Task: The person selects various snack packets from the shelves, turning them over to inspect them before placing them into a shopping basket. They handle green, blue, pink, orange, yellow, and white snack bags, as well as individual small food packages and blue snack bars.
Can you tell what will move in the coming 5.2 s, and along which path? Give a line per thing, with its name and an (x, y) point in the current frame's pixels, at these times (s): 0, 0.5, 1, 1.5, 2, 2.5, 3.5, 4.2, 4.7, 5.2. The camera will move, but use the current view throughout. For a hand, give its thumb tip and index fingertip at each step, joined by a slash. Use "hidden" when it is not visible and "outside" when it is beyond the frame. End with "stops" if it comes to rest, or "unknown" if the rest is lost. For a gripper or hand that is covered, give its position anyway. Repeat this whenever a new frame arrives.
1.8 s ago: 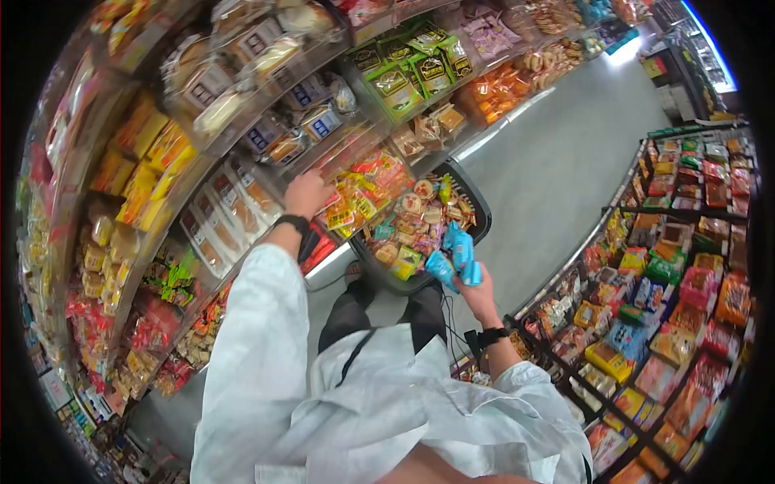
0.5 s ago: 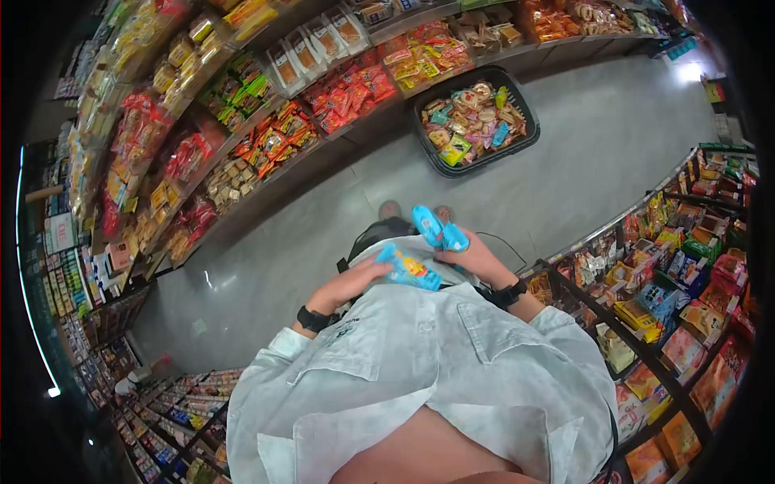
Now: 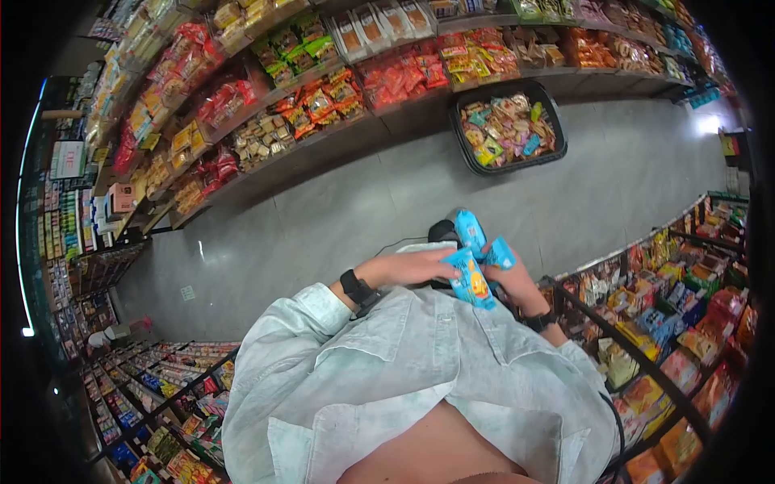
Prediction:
blue snack packet: (470, 278) (337, 297) (280, 317) (230, 226) (241, 204) (335, 266) (630, 217) (697, 141) (695, 93) (689, 54)
blue snack packet: (470, 232) (362, 275) (267, 299) (233, 201) (256, 197) (372, 287) (647, 241) (705, 157) (704, 99) (694, 56)
blue snack packet: (499, 254) (397, 301) (294, 300) (259, 191) (279, 199) (399, 319) (653, 276) (712, 179) (715, 119) (707, 73)
left hand: (457, 273)/(469, 263) (317, 303)/(327, 281) (265, 313)/(280, 295) (221, 227)/(229, 213) (236, 196)/(251, 191) (336, 260)/(360, 255) (635, 228)/(638, 220) (701, 148)/(698, 143) (698, 92)/(696, 90) (691, 52)/(688, 52)
right hand: (479, 266)/(482, 250) (384, 318)/(385, 295) (300, 323)/(285, 304) (257, 217)/(247, 192) (266, 210)/(277, 189) (377, 310)/(401, 308) (643, 263)/(649, 269) (707, 171)/(709, 174) (709, 116)/(711, 111) (704, 71)/(703, 67)

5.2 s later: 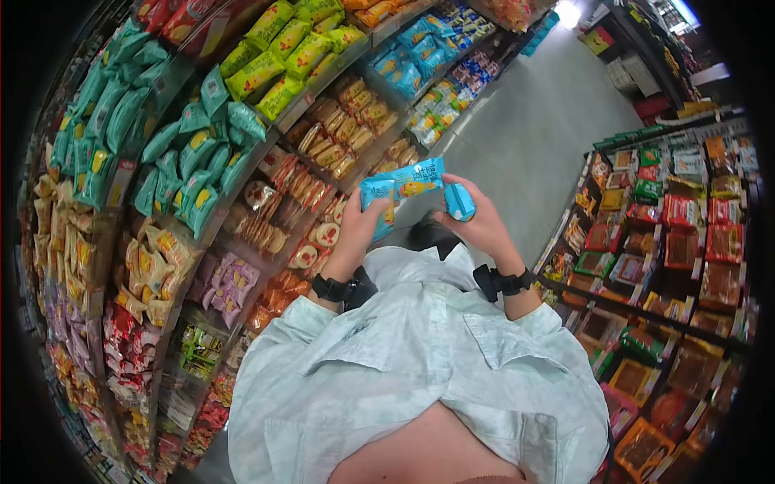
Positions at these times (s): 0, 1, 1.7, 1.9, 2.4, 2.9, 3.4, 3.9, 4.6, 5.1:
blue snack packet: (380, 213) (394, 83) (380, 54) (379, 52) (393, 45) (393, 45) (393, 45) (393, 45) hidden hidden
blue snack packet: (406, 183) (382, 71) (382, 49) (381, 47) (392, 42) (392, 42) (392, 42) (392, 42) hidden hidden
blue snack packet: (459, 201) (428, 73) (467, 84) (460, 75) (438, 26) (421, 21) (421, 17) (421, 23) hidden hidden
left hand: (384, 198)/(385, 186) (393, 67)/(384, 70) (378, 56)/(371, 57) (376, 54)/(367, 59) (405, 48)/(396, 53) (432, 27)/(406, 33) (435, 22)/(407, 23) (437, 41)/(424, 34) (480, 297)/(481, 295) (502, 317)/(500, 314)
right hand: (439, 217)/(444, 181) (434, 82)/(417, 70) (462, 97)/(459, 88) (456, 88)/(454, 79) (452, 36)/(434, 16) (432, 26)/(434, 10) (436, 19)/(431, 12) (435, 27)/(425, 22) (472, 147)/(466, 149) (422, 215)/(424, 214)

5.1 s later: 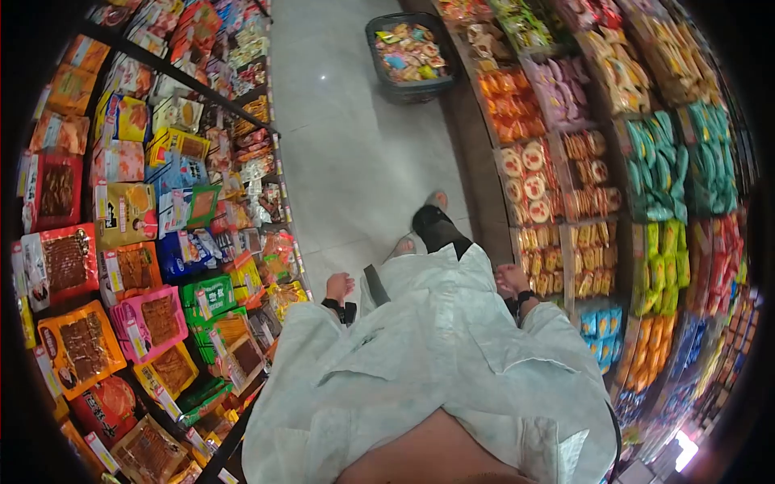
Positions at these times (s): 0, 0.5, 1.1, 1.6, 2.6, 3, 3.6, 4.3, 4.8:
left hand: (345, 273)/(348, 274) (329, 244)/(333, 247) (304, 138)/(305, 144) (265, 83)/(266, 84) outside outside outside outside outside
right hand: (498, 267)/(495, 270) (457, 152)/(455, 153) (454, 98)/(452, 101) (407, 60)/(407, 63) (348, 26)/(347, 27) (328, 5)/(328, 8) (391, 23)/(395, 30) (393, 22)/(408, 40) (395, 24)/(404, 40)

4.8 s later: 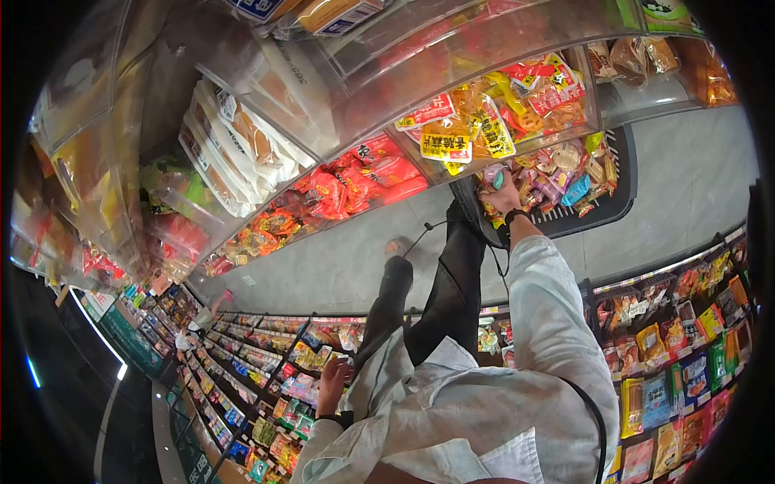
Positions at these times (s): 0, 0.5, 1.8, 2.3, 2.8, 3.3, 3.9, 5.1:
pale pink snack packet: hidden hidden (426, 287) (335, 378) (384, 399) (493, 426) (600, 424) hidden
teal snack packet: (498, 180) (478, 189) (347, 457) outside outside outside outside hidden
round rice cracker pack: hidden hidden (403, 365) (303, 440) (354, 447) (455, 472) (576, 467) hidden
small yellow and red snack packet: hidden hidden (407, 382) (309, 445) (348, 446) (442, 469) (568, 468) hidden
left hand: (343, 364)/(346, 360) (344, 364)/(347, 360) (325, 380)/(315, 355) (316, 433)/(297, 396) (357, 442)/(366, 418) (462, 475)/(486, 457) (589, 473)/(598, 453) unknown
right hand: (479, 195)/(500, 169) (470, 204)/(483, 176) (397, 378)/(408, 334) (306, 443)/(295, 433) (336, 457)/(352, 455) (464, 481)/(481, 472) (584, 466)/(597, 462) unknown

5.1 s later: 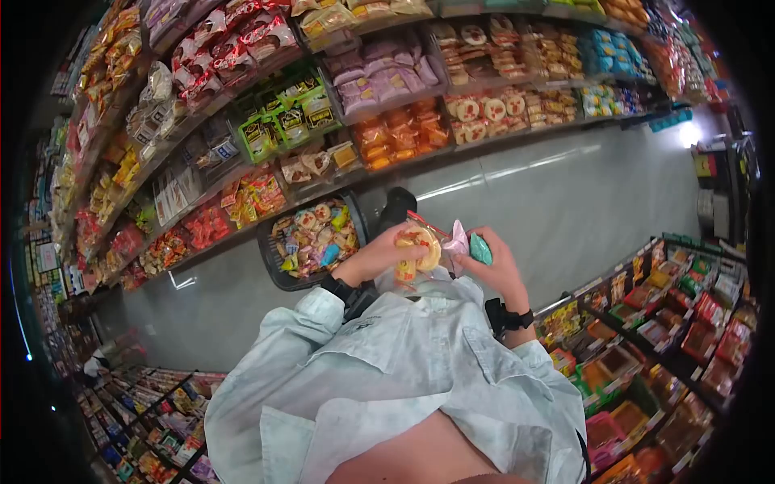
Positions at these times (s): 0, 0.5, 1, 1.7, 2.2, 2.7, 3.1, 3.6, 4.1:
pale pink snack packet: (457, 240) (409, 101) (392, 78) stops
teal snack packet: (481, 249) (426, 98) (406, 63) (408, 88) (419, 97) outside outside stops
round rice cracker pack: (419, 247) (389, 122) (365, 93) (354, 114) (367, 138) (377, 143) (421, 159) (450, 129) (426, 132)
small yellow and red snack packet: (407, 267) (361, 116) (362, 89) (341, 112) (341, 134) (369, 141) (439, 155) (460, 132) (391, 129)
left hand: (425, 252)/(432, 235) (380, 95)/(385, 85) (367, 64)/(363, 66) (344, 86)/(342, 88) (356, 107)/(359, 108) (378, 110)/(375, 108) (436, 123)/(428, 123) (465, 106)/(444, 102) (411, 121)/(398, 115)
right hand: (460, 256)/(469, 237) (413, 96)/(409, 74) (399, 59)/(395, 45) (403, 73)/(395, 69) (406, 79)/(405, 68) outside outside (483, 109)/(476, 105) (434, 114)/(435, 113)

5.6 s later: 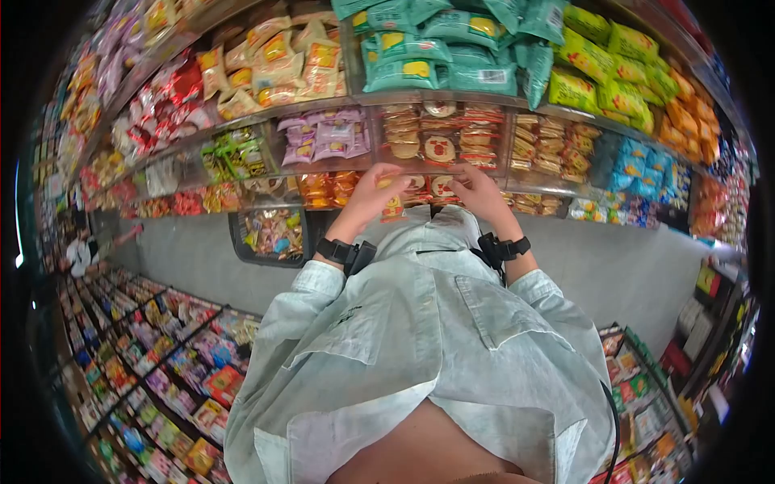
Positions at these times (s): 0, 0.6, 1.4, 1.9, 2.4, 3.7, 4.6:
small yellow and red snack packet: (391, 201) (375, 191) (298, 210) (332, 224) (471, 281) (566, 179) hidden
left hand: (404, 179)/(401, 173) (357, 174)/(366, 179) (290, 207)/(290, 207) (322, 225)/(313, 219) (454, 282)/(446, 270) (553, 185)/(542, 167) (455, 339)/(457, 337)
right hand: (451, 184)/(452, 170) (391, 194)/(390, 184) (306, 223)/(311, 208) (350, 239)/(353, 223) (486, 291)/(490, 283) (578, 195)/(575, 181) (553, 190)/(552, 180)

